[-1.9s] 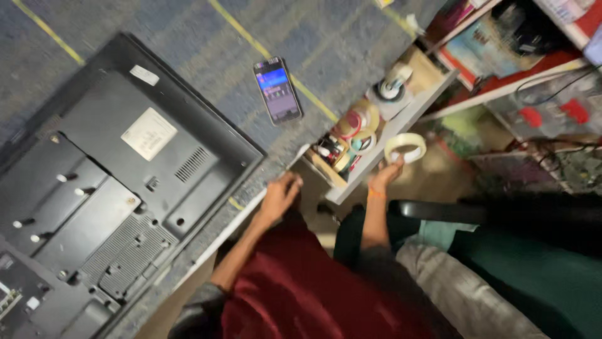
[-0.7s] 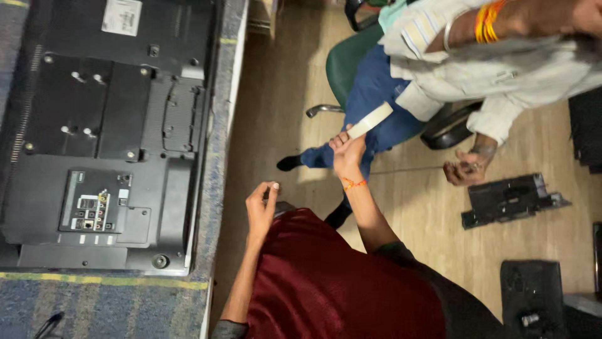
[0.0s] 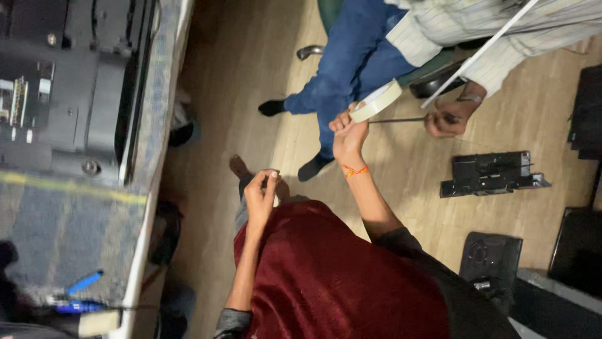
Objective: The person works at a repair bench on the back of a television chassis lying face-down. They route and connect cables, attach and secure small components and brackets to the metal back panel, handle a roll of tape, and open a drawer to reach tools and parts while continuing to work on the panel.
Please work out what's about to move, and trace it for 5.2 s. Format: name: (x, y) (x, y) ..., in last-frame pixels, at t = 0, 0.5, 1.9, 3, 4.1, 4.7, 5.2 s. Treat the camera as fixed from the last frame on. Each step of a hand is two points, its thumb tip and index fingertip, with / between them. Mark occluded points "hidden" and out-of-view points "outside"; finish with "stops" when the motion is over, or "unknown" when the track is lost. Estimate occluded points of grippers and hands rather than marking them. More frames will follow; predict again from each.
roll of cream masking tape: (375, 101) (265, 180) outside outside outside outside outside
left hand: (273, 173)/(275, 173) (255, 216)/(249, 203) outside outside outside outside outside
right hand: (363, 102)/(351, 109) (278, 167)/(274, 172) outside outside outside outside outside

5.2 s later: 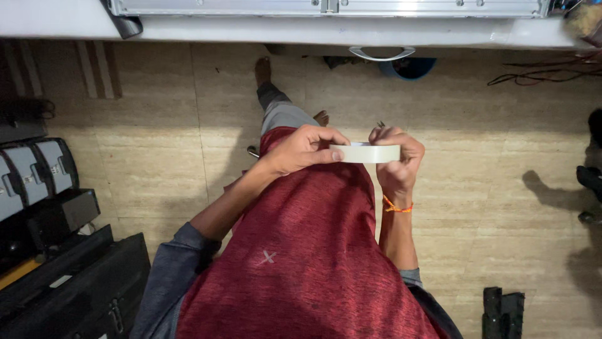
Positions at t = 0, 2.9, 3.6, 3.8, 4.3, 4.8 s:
roll of cream masking tape: (365, 153) hidden hidden hidden outside outside
left hand: (341, 156)/(349, 152) outside outside outside (351, 44)/(347, 43) (367, 53)/(384, 56)
right hand: (389, 161)/(380, 146) outside outside outside (351, 61)/(354, 52) (357, 103)/(360, 88)

